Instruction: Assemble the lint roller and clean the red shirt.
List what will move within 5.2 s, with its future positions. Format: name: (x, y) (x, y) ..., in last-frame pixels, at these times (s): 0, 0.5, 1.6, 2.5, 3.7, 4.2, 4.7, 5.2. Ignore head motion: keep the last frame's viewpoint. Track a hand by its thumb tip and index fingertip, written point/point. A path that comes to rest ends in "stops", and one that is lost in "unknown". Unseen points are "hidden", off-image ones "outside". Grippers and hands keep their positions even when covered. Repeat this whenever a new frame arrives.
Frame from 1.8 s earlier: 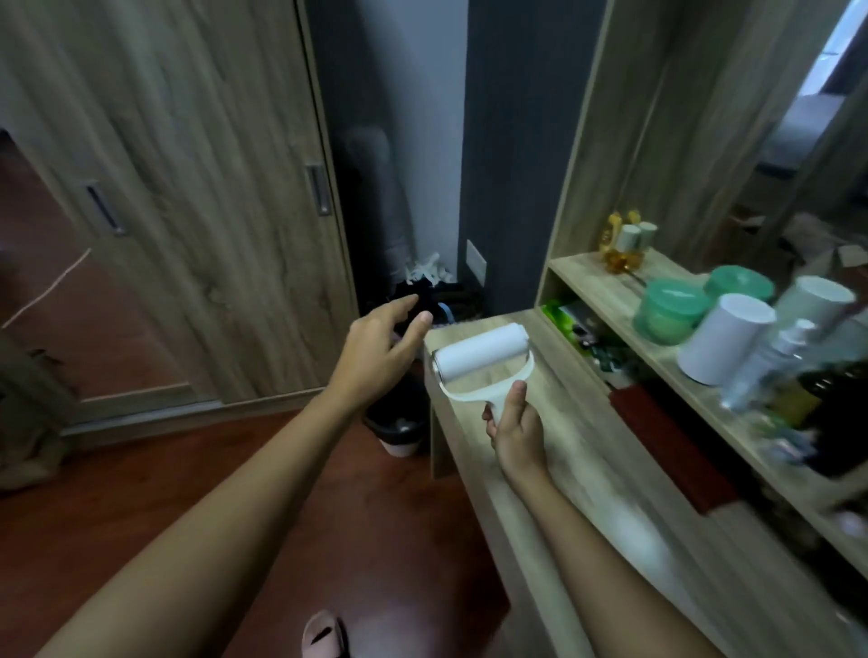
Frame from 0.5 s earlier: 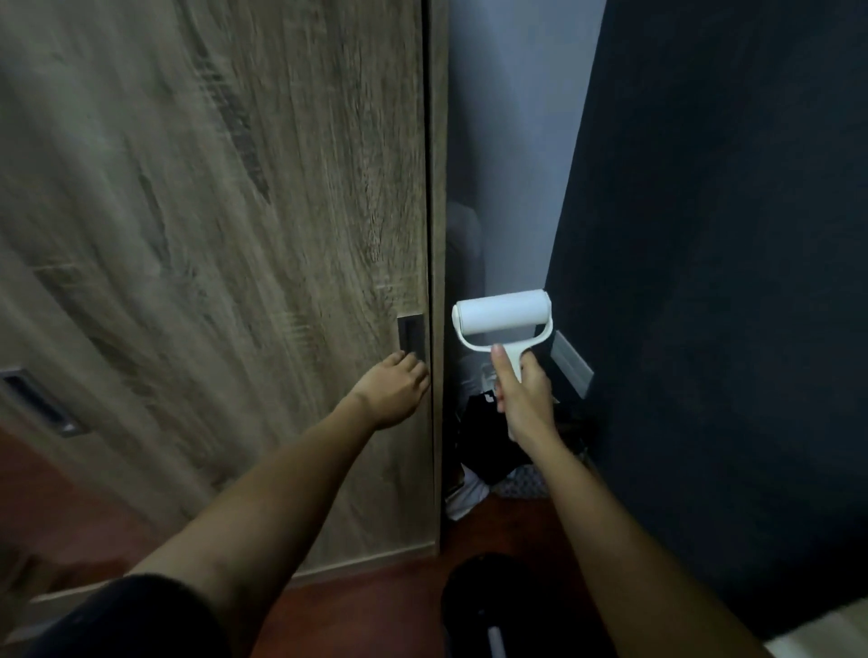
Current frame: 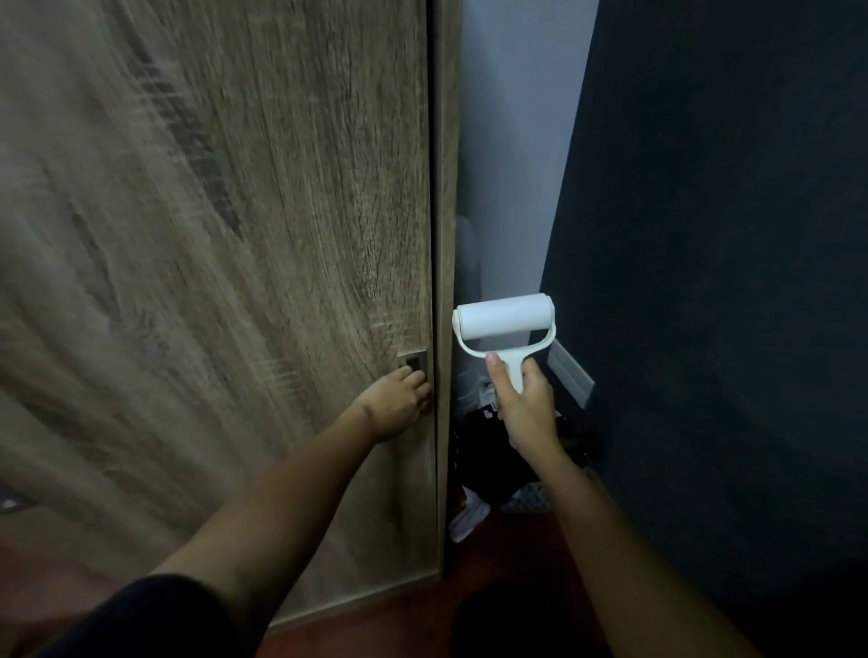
white lint roller: (505, 326) (390, 345) (30, 352) (147, 298) (13, 199) (83, 201) (123, 241) (152, 371)
wooden sliding wardrobe door: (244, 298) (86, 327) outside outside stops
red polo shirt with white trim: hidden hidden (76, 262) (76, 262) outside outside stops
left hand: (413, 408)/(395, 411) (294, 433)/(276, 438) outside outside outside outside outside outside
right hand: (488, 357)/(487, 367) (374, 377)/(381, 393) (19, 388)/(33, 408) (145, 338)/(160, 327) (45, 258)/(60, 257) (105, 252)/(114, 255) (143, 275)/(150, 277) (160, 362)/(174, 359)

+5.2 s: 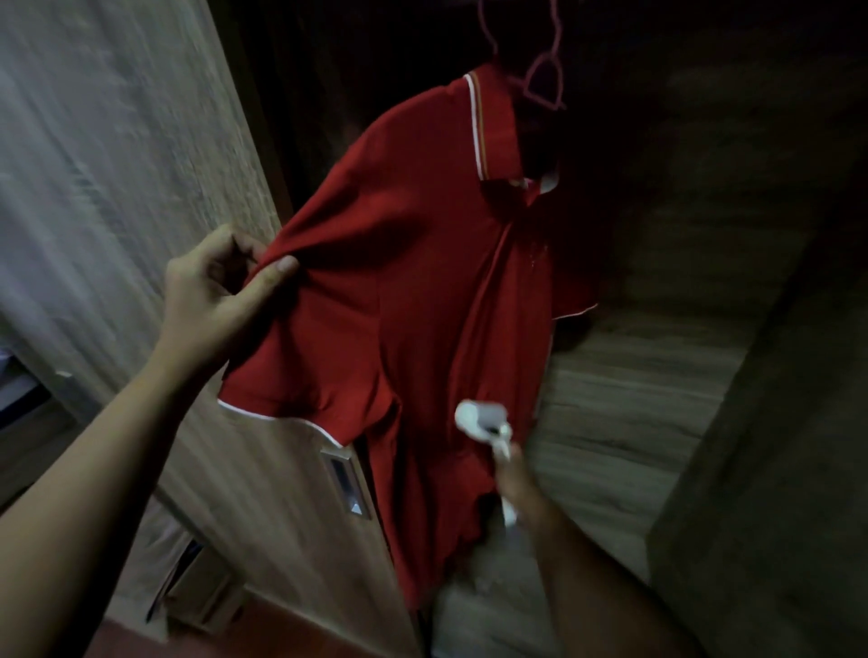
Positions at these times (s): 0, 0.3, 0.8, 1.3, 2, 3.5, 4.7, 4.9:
white lint roller: (484, 423) (517, 320) (488, 280) (450, 435) (453, 452) (677, 401) hidden hidden
red polo shirt with white trim: (431, 319) (432, 318) (429, 325) (428, 317) (432, 319) (563, 348) hidden hidden
left hand: (289, 252)/(269, 264) (291, 252)/(267, 265) (291, 251)/(268, 263) (288, 252)/(264, 265) (295, 258)/(274, 270) (571, 489)/(537, 470) unknown
right hand: (498, 420)/(502, 414) (522, 350)/(522, 347) (502, 315)/(496, 315) (467, 462)/(472, 459) (470, 462)/(478, 460) (706, 438)/(711, 439) unknown

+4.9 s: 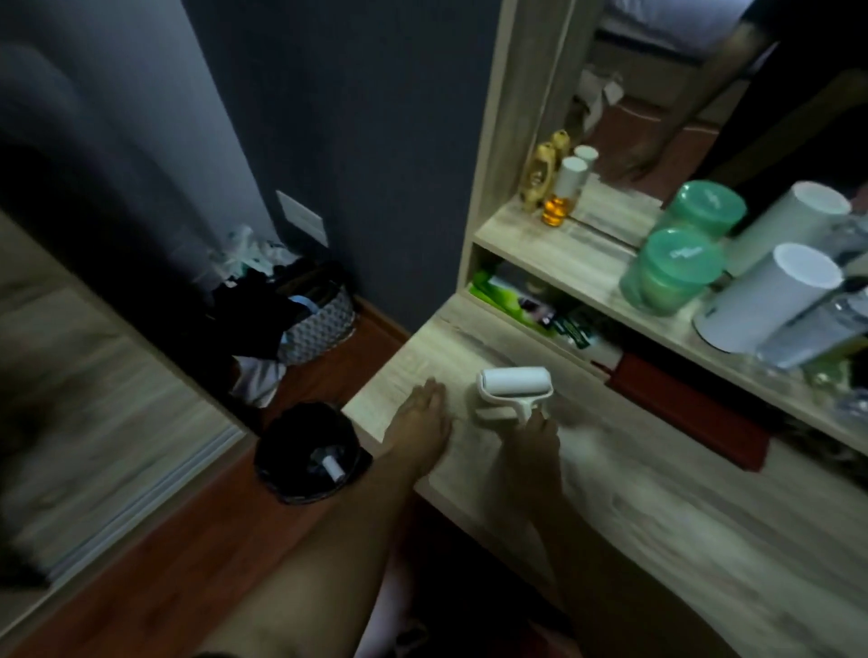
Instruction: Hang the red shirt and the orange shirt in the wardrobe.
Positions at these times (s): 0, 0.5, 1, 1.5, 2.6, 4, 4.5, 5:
left hand: (447, 410)/(437, 373) (463, 409)/(448, 373) (186, 266)/(157, 214) unknown
right hand: (517, 445)/(517, 448) (525, 399)/(548, 397) (248, 215)/(282, 207) unknown

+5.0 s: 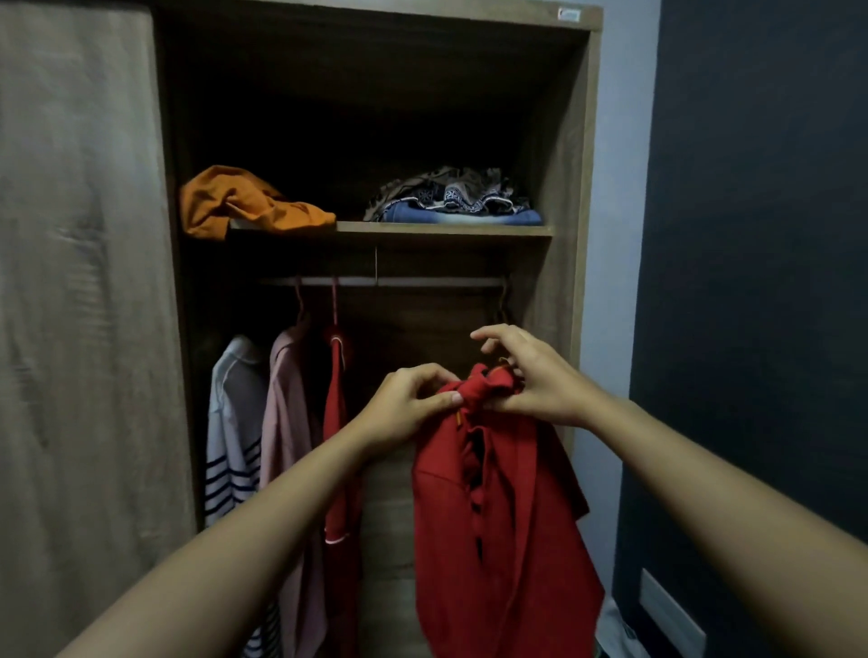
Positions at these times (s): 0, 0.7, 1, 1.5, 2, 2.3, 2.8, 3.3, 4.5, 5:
red polo shirt with yellow trim: (495, 516) (447, 529) (438, 565) (452, 552) (471, 561) (498, 553) (511, 489) (509, 456) (503, 491) (515, 527)
lime green plastic hanger: (516, 349) (516, 349) (516, 349) (516, 349) (516, 349) (516, 349) (516, 349) (520, 353) (447, 355) (389, 426)
left hand: (460, 400)/(465, 390) (397, 395)/(412, 371) (385, 406)/(398, 404) (373, 399)/(385, 384) (379, 400)/(385, 395) (400, 408)/(416, 401) (464, 354)/(469, 360) (520, 326)/(519, 343) (434, 351)/(429, 353) (331, 450)/(338, 433)
right hand: (482, 403)/(469, 335) (512, 413)/(493, 408) (538, 445)/(531, 440) (553, 410)/(514, 419) (556, 410)/(524, 421) (549, 399)/(516, 392) (518, 384)/(495, 375) (546, 374)/(525, 365) (519, 416)/(507, 404) (521, 420)/(509, 391)

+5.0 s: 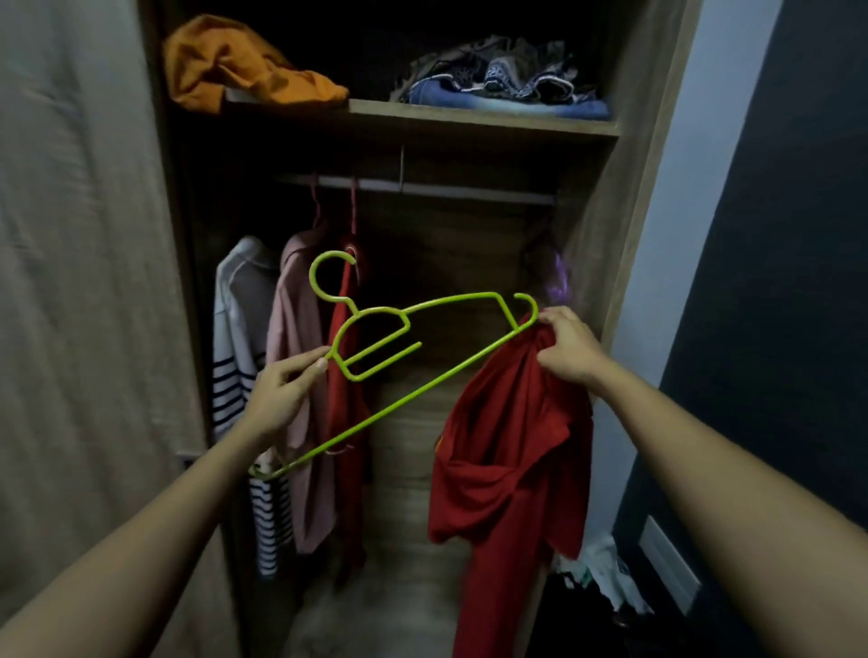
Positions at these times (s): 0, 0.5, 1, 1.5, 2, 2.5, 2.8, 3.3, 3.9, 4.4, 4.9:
red polo shirt with yellow trim: (513, 468) (479, 503) (473, 520) (528, 551) (442, 559) (372, 567) (351, 567) (319, 559) (331, 521) (326, 538) (329, 516)
lime green plastic hanger: (391, 346) (417, 366) (445, 341) (521, 386) (484, 366) (449, 368) (444, 373) (412, 344) (364, 329) (415, 350) (411, 338)
left hand: (326, 364)/(336, 347) (380, 366)/(388, 352) (461, 476)/(467, 453) (391, 477)/(427, 429) (410, 370)/(416, 359) (385, 343)/(392, 338) (383, 322)/(394, 311) (349, 323)/(353, 313) (314, 325)/(318, 315) (335, 346)/(346, 325) (384, 341)/(372, 344)
right hand: (540, 357)/(532, 324) (457, 340)/(452, 329) (489, 302)/(509, 311) (566, 352)/(591, 361) (538, 329)/(554, 353) (511, 331)/(524, 351) (507, 333)/(519, 354) (534, 337)/(545, 316) (570, 352)/(558, 333) (509, 352)/(502, 354) (441, 307)/(430, 325)

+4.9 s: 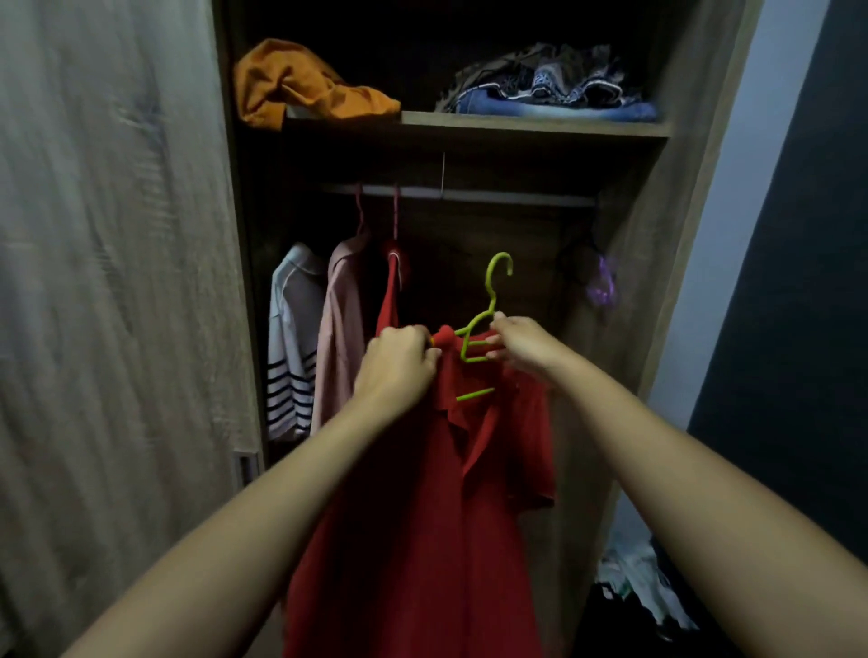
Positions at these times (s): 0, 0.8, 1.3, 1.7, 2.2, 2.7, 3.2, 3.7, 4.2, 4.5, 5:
red polo shirt with white trim: (389, 298) (382, 324) (386, 304) (359, 276) stops
red polo shirt with yellow trim: (434, 502) (447, 295) (425, 289) (406, 263) stops
lime green plastic hanger: (479, 339) (483, 237) (467, 224) stops
orange shirt: (302, 85) (302, 85) (302, 85) (302, 85) (302, 85) (358, 74) (490, 172) (548, 341) (635, 399) (631, 450) (622, 455)
left hand: (440, 343)/(427, 346) (409, 274)/(390, 254) (412, 278)/(405, 248) (409, 255)/(395, 220) (337, 124)/(307, 58) (326, 59)/(328, 44) (436, 19)/outside (474, 169)/(475, 187) (574, 270)/(557, 258) (575, 357)/(576, 361) (582, 311)/(569, 328)
right hand: (492, 310)/(481, 327) (479, 269)/(468, 250) (464, 246)/(455, 249) (450, 233)/(458, 220) (355, 120)/(356, 65) (405, 41)/(417, 27) outside (662, 133)/(639, 139) (703, 187)/(686, 205) (716, 211)/(698, 250) (685, 242)/(697, 266)

